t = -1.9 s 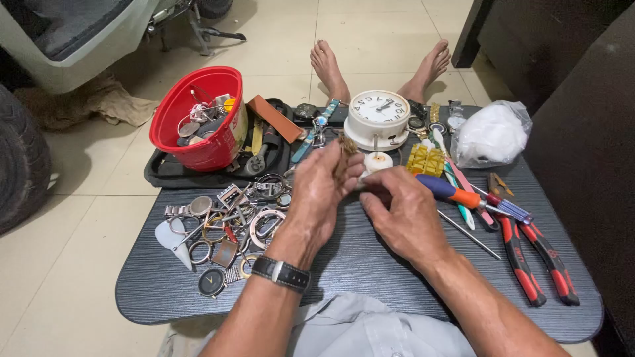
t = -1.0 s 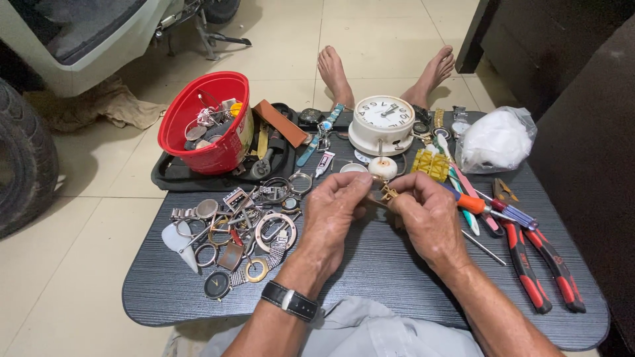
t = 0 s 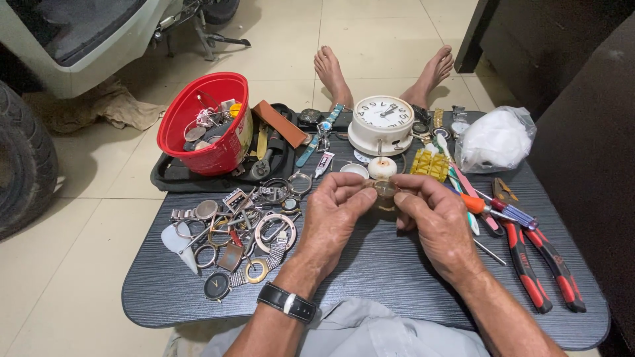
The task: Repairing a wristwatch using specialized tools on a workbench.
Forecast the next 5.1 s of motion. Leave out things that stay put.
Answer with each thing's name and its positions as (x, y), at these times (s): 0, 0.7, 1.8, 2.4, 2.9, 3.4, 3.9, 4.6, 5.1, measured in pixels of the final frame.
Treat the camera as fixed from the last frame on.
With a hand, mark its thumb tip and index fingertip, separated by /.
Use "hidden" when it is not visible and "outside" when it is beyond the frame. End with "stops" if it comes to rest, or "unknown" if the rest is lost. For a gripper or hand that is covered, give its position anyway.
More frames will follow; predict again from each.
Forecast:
gold wristwatch: (383, 191) (382, 194) (379, 195) (373, 200) (373, 199) (374, 201) (377, 202) (378, 198) (381, 197)
left hand: (375, 194)/(361, 180) (370, 194)/(368, 175) (380, 199)/(373, 173) (374, 202)/(367, 180) (382, 214)/(368, 187) (382, 213)/(370, 188) (384, 216)/(370, 190) (387, 213)/(375, 187) (389, 208)/(378, 184)
right hand: (399, 199)/(393, 180) (392, 197)/(388, 187) (391, 198)/(386, 202) (387, 205)/(386, 215) (393, 211)/(389, 209) (394, 202)/(387, 214) (396, 207)/(393, 213) (393, 203)/(390, 202) (394, 197)/(390, 200)

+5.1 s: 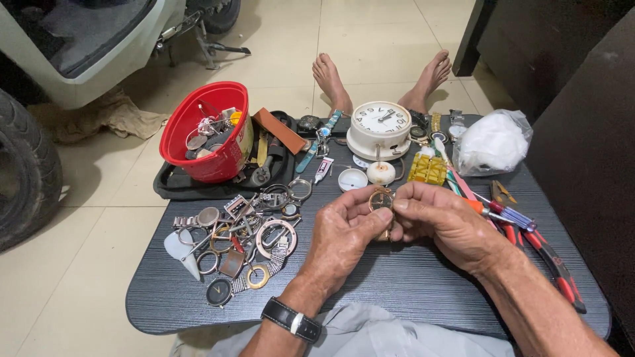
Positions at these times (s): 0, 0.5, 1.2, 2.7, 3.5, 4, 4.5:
gold wristwatch: (382, 202) (382, 204) (382, 204) (381, 202) (379, 202) (378, 200) (368, 192)
left hand: (391, 213)/(379, 190) (388, 215)/(376, 190) (387, 215)/(378, 192) (387, 216)/(375, 190) (386, 213)/(374, 190) (383, 211)/(372, 190) (377, 205)/(362, 185)

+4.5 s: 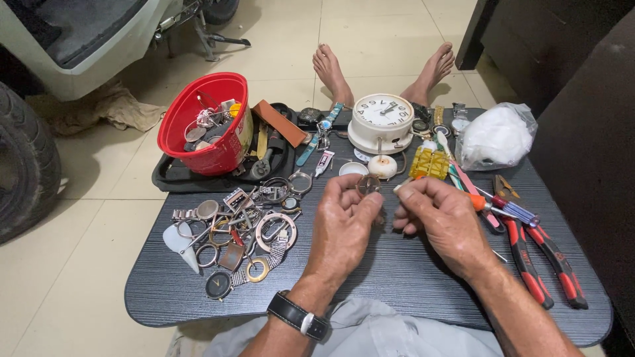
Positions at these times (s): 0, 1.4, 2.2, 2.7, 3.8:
gold wristwatch: (368, 185) (373, 179) (381, 186) (378, 186) (389, 189)
blue and orange screwdriver: (473, 201) (473, 201) (442, 191) stops
left hand: (377, 199)/(362, 179) (368, 193)/(365, 173) (372, 197)/(373, 178) (374, 196)/(374, 179) (391, 207)/(383, 181)
right hand: (403, 191)/(399, 196) (435, 200)/(438, 191) (452, 205)/(455, 185) (453, 201)/(458, 189) (400, 200)/(393, 212)

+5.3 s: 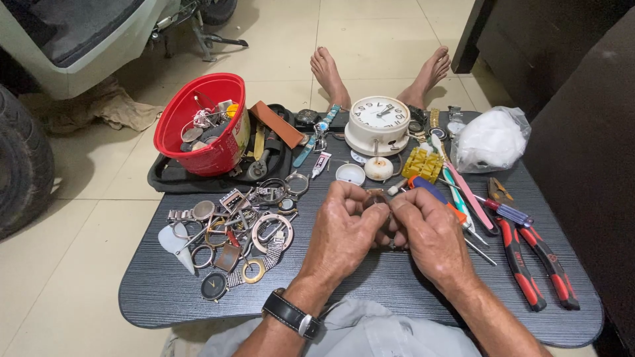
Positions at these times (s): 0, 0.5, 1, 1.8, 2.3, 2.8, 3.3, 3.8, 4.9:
gold wristwatch: (379, 202) (385, 212) (395, 211) (376, 201) (383, 202) stops
left hand: (382, 210)/(368, 202) (395, 209)/(388, 212) (397, 204)/(399, 226) (374, 204)/(378, 186) (382, 206)/(381, 192) (391, 220)/(383, 191) stops
right hand: (396, 206)/(390, 214) (388, 221)/(375, 193) (403, 204)/(391, 193) (408, 203)/(392, 203) (401, 204)/(397, 221) (398, 206)/(393, 217) stops

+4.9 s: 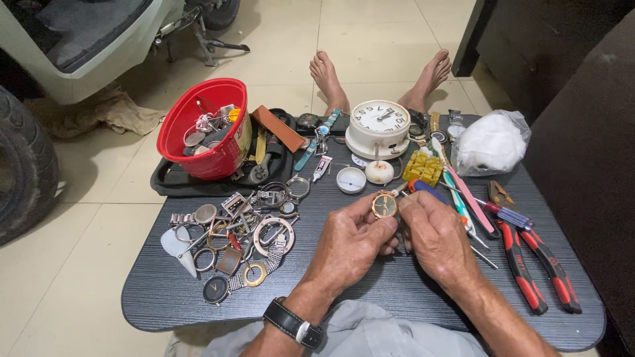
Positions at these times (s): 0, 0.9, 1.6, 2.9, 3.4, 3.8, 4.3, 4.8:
left hand: (391, 224)/(386, 196) (395, 225)/(388, 195) (395, 228)/(389, 201) (394, 228)/(388, 199) (393, 215)/(391, 206) (376, 205)/(377, 202) (383, 214)/(376, 194) (385, 214)/(376, 193)
right hand: (403, 208)/(395, 221) (403, 208)/(395, 223) (412, 212)/(414, 201) (411, 212)/(414, 203) (408, 212)/(405, 200) (423, 202)/(423, 194) (484, 199)/(485, 201) (487, 197)/(495, 198)

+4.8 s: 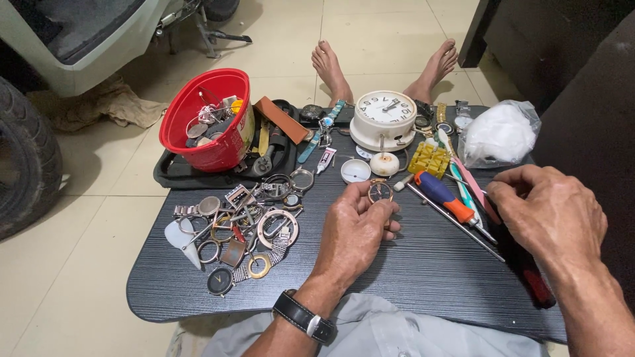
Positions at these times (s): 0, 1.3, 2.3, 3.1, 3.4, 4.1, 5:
pink tweezers: (476, 191) (505, 135) (464, 142) (459, 149) (413, 207) (392, 206) (398, 203)
small white cotton wad: hidden hidden hidden (441, 136) (385, 185) (373, 187) (378, 187)
left hand: (391, 206)/(382, 185) (393, 208)/(390, 192) (393, 208)/(389, 191) (392, 205)/(385, 187) (376, 179)/(388, 187) (365, 180)/(378, 191) (372, 183)/(378, 186)
right hand: (494, 189)/(503, 192) (508, 149)/(501, 142) (477, 153)/(476, 161) (469, 152)/(477, 173) (417, 219)/(420, 216) (401, 223)/(402, 217) (395, 220)/(399, 206)

